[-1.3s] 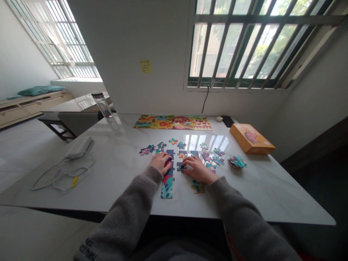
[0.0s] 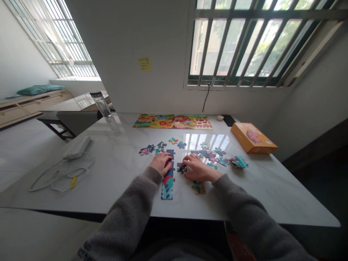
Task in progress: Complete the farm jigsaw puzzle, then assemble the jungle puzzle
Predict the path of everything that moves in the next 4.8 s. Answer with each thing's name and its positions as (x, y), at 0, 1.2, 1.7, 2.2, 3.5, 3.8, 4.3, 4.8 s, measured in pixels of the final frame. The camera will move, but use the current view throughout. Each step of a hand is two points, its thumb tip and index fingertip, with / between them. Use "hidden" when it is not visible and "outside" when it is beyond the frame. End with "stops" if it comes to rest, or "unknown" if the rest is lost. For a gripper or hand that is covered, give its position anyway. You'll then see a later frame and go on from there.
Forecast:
dark blue starry puzzle piece: (181, 167) (177, 153) stops
blue and orange puzzle piece: hidden hidden (195, 156) (190, 155) (186, 154) stops
navy edge puzzle piece: (195, 152) hidden hidden hidden (203, 153) (204, 153) (198, 152) (192, 153)
left hand: (170, 164)/(172, 159) (172, 164)/(174, 157) (172, 163)/(174, 158) (175, 160)/(178, 156) (174, 160)/(177, 155) (174, 159)/(177, 155) (174, 158)/(176, 154) (166, 156)/(170, 151)
right hand: (185, 174)/(181, 168) (180, 156)/(175, 153) (197, 156)/(194, 152) (193, 157)/(188, 152) (204, 156)/(202, 150) (202, 157)/(202, 152) (199, 155)/(197, 150) (196, 154)/(191, 152)

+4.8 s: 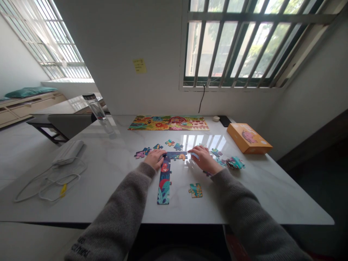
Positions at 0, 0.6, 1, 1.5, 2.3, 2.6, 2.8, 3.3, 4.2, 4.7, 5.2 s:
navy edge puzzle piece: (189, 155) (194, 155) (193, 149) (192, 146) stops
teal and yellow corner puzzle piece: (196, 190) (196, 190) (196, 190) (196, 190) (196, 190) (196, 190) (196, 190) (196, 190) (201, 197) stops
teal and pink puzzle piece: (208, 170) (208, 170) (208, 170) (208, 170) (208, 168) (206, 172) (205, 171) (200, 164) stops
left hand: (163, 158)/(167, 153) (167, 160)/(171, 155) (167, 160)/(171, 157) (167, 161)/(170, 157) (168, 161)/(171, 158) (168, 162)/(171, 158) (169, 163)/(172, 159) (170, 163)/(174, 159) (148, 153)/(150, 149) (141, 158)/(142, 151) (155, 162)/(159, 157)
right hand: (193, 156)/(188, 154) (200, 157)/(197, 152) (195, 152)/(192, 151) (196, 151)/(193, 147) (207, 171)/(206, 164) (209, 174)/(203, 167) (208, 173)/(202, 166) (202, 169)/(198, 165) (208, 201)/(203, 198) (208, 194)/(203, 189) (207, 193)/(202, 188)

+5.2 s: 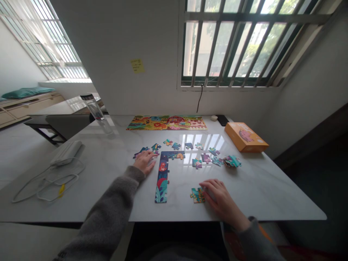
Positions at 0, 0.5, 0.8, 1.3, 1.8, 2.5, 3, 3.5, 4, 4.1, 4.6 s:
teal and yellow corner puzzle piece: (198, 194) (198, 195) (198, 195) (198, 195) (198, 195) (198, 196) (197, 196) (198, 196) (197, 195) (198, 195) (206, 195)
teal and white puzzle piece: (199, 146) (199, 146) (199, 146) (185, 155) (175, 164) (188, 192) (187, 194) (187, 195) (189, 195) (189, 194) (197, 195)
left hand: (153, 161)/(157, 156) (156, 162)/(160, 160) (156, 162)/(159, 160) (169, 163)/(171, 156) (176, 170)/(175, 159) (188, 198)/(191, 189) (187, 199)/(192, 192) (188, 203)/(195, 197) (187, 203)/(193, 197) (185, 202)/(191, 197) (198, 209)/(202, 201)
right hand: (204, 191)/(199, 187) (199, 154)/(197, 151) (200, 148)/(199, 142) (186, 151)/(187, 152) (182, 154)/(180, 156) (200, 183)/(195, 183) (197, 195)/(193, 191) (198, 202)/(193, 192) (198, 201)/(194, 197) (198, 201)/(194, 198) (211, 202)/(205, 198)

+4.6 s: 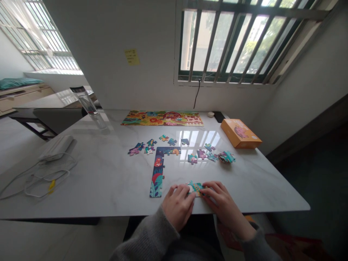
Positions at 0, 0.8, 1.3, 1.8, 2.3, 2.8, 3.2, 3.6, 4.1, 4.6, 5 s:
navy edge puzzle piece: (185, 141) (185, 141) (185, 141) (185, 142) (191, 147) stops
teal and pink puzzle piece: (192, 159) (192, 159) (192, 159) (192, 159) (192, 159) (193, 158) (179, 165) (179, 166) (179, 166) (182, 167) (183, 162)
left hand: (192, 202)/(197, 195) (165, 163)/(168, 162) (159, 157)/(162, 158) (161, 160)/(163, 160) (161, 161)/(164, 161) (161, 160)/(164, 161) (161, 160)/(164, 161) (161, 161)/(164, 161) (175, 171)/(175, 162) (179, 170)/(177, 164) (180, 165)/(184, 155)
right hand: (205, 195)/(200, 192) (206, 169)/(201, 168) (190, 153)/(186, 153) (187, 144)/(184, 139) (193, 151)/(189, 147) (193, 163)/(189, 156) (181, 170)/(175, 164) (191, 158)/(187, 157) (190, 160)/(185, 159) (185, 162)/(185, 168) (183, 161)/(188, 165)

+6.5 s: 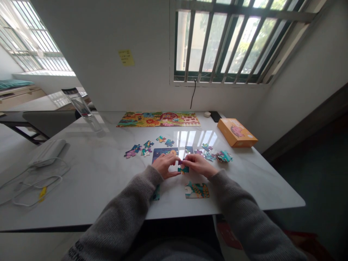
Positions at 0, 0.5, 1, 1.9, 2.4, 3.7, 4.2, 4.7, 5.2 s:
teal and pink puzzle piece: (183, 167) (181, 161) (181, 161) (198, 177) (198, 178) (177, 169) stops
purple puzzle piece: (198, 152) (198, 152) (198, 152) (198, 152) (198, 152) (199, 154) (194, 163) (191, 163) (188, 165)
right hand: (182, 161)/(186, 166) (185, 156)/(184, 155) (184, 159)/(183, 157) (202, 181)/(198, 178) (203, 182)/(198, 179) (201, 157)/(195, 152) (193, 168)/(188, 156) (190, 169)/(186, 161) (197, 156)/(194, 151)

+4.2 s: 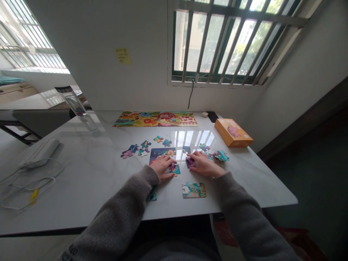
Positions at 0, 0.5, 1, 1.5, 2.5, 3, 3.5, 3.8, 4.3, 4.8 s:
navy and green puzzle piece: (204, 147) (204, 147) (204, 146) (203, 144) (176, 154) (173, 154) (172, 153) (171, 155) (173, 160) (193, 173)
left hand: (173, 174)/(176, 164) (174, 175)/(176, 164) (174, 169)/(176, 162) (174, 169)/(176, 163) (178, 161)/(174, 162) (172, 153)/(170, 150) (169, 150)/(168, 149) (170, 151)/(169, 151) (172, 154)/(172, 153) (178, 164)/(180, 164)
right hand: (190, 168)/(185, 156) (187, 169)/(183, 160) (194, 156)/(191, 151) (198, 148)/(197, 144) (178, 150)/(173, 144) (173, 157)/(178, 162) (174, 157)/(172, 162) (178, 160)/(172, 152) (178, 164)/(170, 157) (196, 176)/(192, 172)

